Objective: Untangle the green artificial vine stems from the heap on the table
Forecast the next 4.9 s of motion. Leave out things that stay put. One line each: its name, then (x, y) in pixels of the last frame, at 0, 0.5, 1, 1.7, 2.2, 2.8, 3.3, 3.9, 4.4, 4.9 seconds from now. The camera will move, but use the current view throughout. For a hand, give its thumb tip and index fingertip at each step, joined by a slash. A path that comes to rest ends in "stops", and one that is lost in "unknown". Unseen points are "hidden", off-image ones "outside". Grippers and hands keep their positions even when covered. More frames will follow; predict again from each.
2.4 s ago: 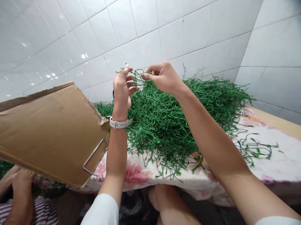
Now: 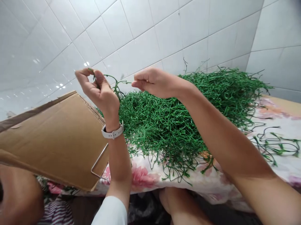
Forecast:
tangled bunch of green vine stems: (114, 88) (119, 125) (128, 191) outside outside outside outside outside outside (112, 221)
right hand: (127, 87)/(144, 91) (167, 64)/(167, 72) unknown

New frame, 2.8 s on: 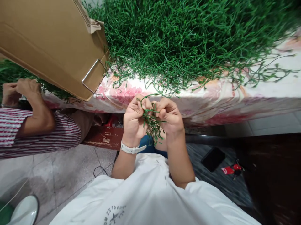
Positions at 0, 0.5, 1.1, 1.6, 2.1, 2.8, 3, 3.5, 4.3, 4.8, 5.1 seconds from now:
tangled bunch of green vine stems: (151, 120) (137, 115) (137, 116) (131, 120) (109, 110) (133, 122) (135, 123) (127, 117) (127, 123) (119, 121) (132, 118)
green vine stem: hidden hidden hidden (149, 114) (292, 174) hidden hidden hidden hidden hidden hidden
left hand: (147, 96)/(140, 110) (128, 92)/(127, 99) (129, 88)/(136, 96) (126, 94)/(129, 102) (90, 95)/(90, 102) (128, 94)/(132, 102) (137, 99)/(140, 109) (121, 93)/(128, 102) (118, 99)/(128, 109) (105, 89)/(115, 99) (122, 89)/(128, 98)
right hand: (158, 112)/(160, 115) (203, 118)/(188, 121) (176, 67)/(157, 75) (141, 122)/(156, 126) (163, 95)/(172, 119) (141, 111)/(145, 120) (134, 127)/(151, 133) outside/(217, 48) (141, 134)/(147, 142) outside (136, 119)/(139, 121)

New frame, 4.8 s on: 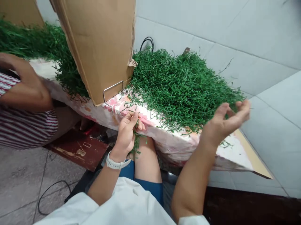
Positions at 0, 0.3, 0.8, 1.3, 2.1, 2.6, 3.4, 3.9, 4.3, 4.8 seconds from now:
tangled bunch of green vine stems: (136, 137) (146, 139) (156, 142) (154, 138) (142, 134) (149, 139) (147, 140) (136, 135) (146, 138) (150, 145)
green vine stem: hidden hidden hidden hidden hidden hidden hidden (159, 197) (161, 95) hidden
left hand: (142, 110)/(137, 118) (154, 116)/(148, 122) (164, 131)/(160, 126) (156, 122)/(152, 127) (145, 112)/(142, 118) (153, 124)/(153, 127) (151, 116)/(147, 121) (140, 114)/(137, 117) (151, 116)/(147, 120) (160, 126)/(155, 130)
right hand: (226, 102)/(238, 95) (147, 140)/(147, 143) (167, 134)/(163, 138) (162, 141)/(167, 134) (207, 112)/(196, 110) (153, 142)/(155, 152) (173, 128)/(168, 129) (171, 194)/(170, 204) (191, 110)/(191, 110) (148, 150)/(158, 159)

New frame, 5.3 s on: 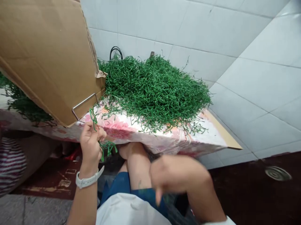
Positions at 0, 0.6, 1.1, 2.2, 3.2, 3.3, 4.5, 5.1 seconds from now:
tangled bunch of green vine stems: (103, 142) (127, 155) (132, 167) (128, 153) (117, 153) (119, 155) (117, 145) (111, 145)
left hand: (101, 121)/(96, 128) (128, 130)/(126, 136) (130, 133)/(128, 141) (133, 135)/(136, 143) (105, 126)/(110, 135) (107, 128)/(112, 135) (93, 127)/(98, 135) (101, 128)/(113, 139)
right hand: (148, 189)/(158, 189) (123, 155)/(133, 159) (136, 161)/(143, 170) (147, 153)/(147, 156) unknown

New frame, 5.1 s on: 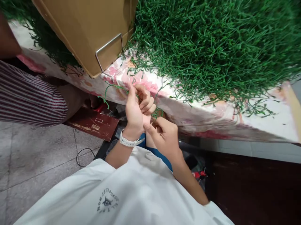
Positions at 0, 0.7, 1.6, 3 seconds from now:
tangled bunch of green vine stems: (139, 103) (144, 114) (134, 108) (137, 110)
left hand: (128, 81)/(144, 96) (116, 78)/(127, 92) (111, 81)/(120, 93) (125, 87)/(127, 96)
right hand: (144, 128)/(156, 137) outside/(271, 61) (214, 120)/(212, 122) (165, 113)/(160, 118)

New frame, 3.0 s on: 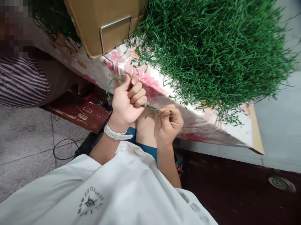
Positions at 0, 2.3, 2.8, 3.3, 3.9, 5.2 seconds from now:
tangled bunch of green vine stems: (139, 102) (169, 97) outside hidden hidden hidden
left hand: (128, 75)/(131, 85) (185, 98)/(177, 107) (198, 127)/(196, 117) (191, 146)/(187, 141) (172, 112)/(171, 111) unknown
right hand: (168, 109)/(161, 114) (188, 117)/(172, 117) unknown

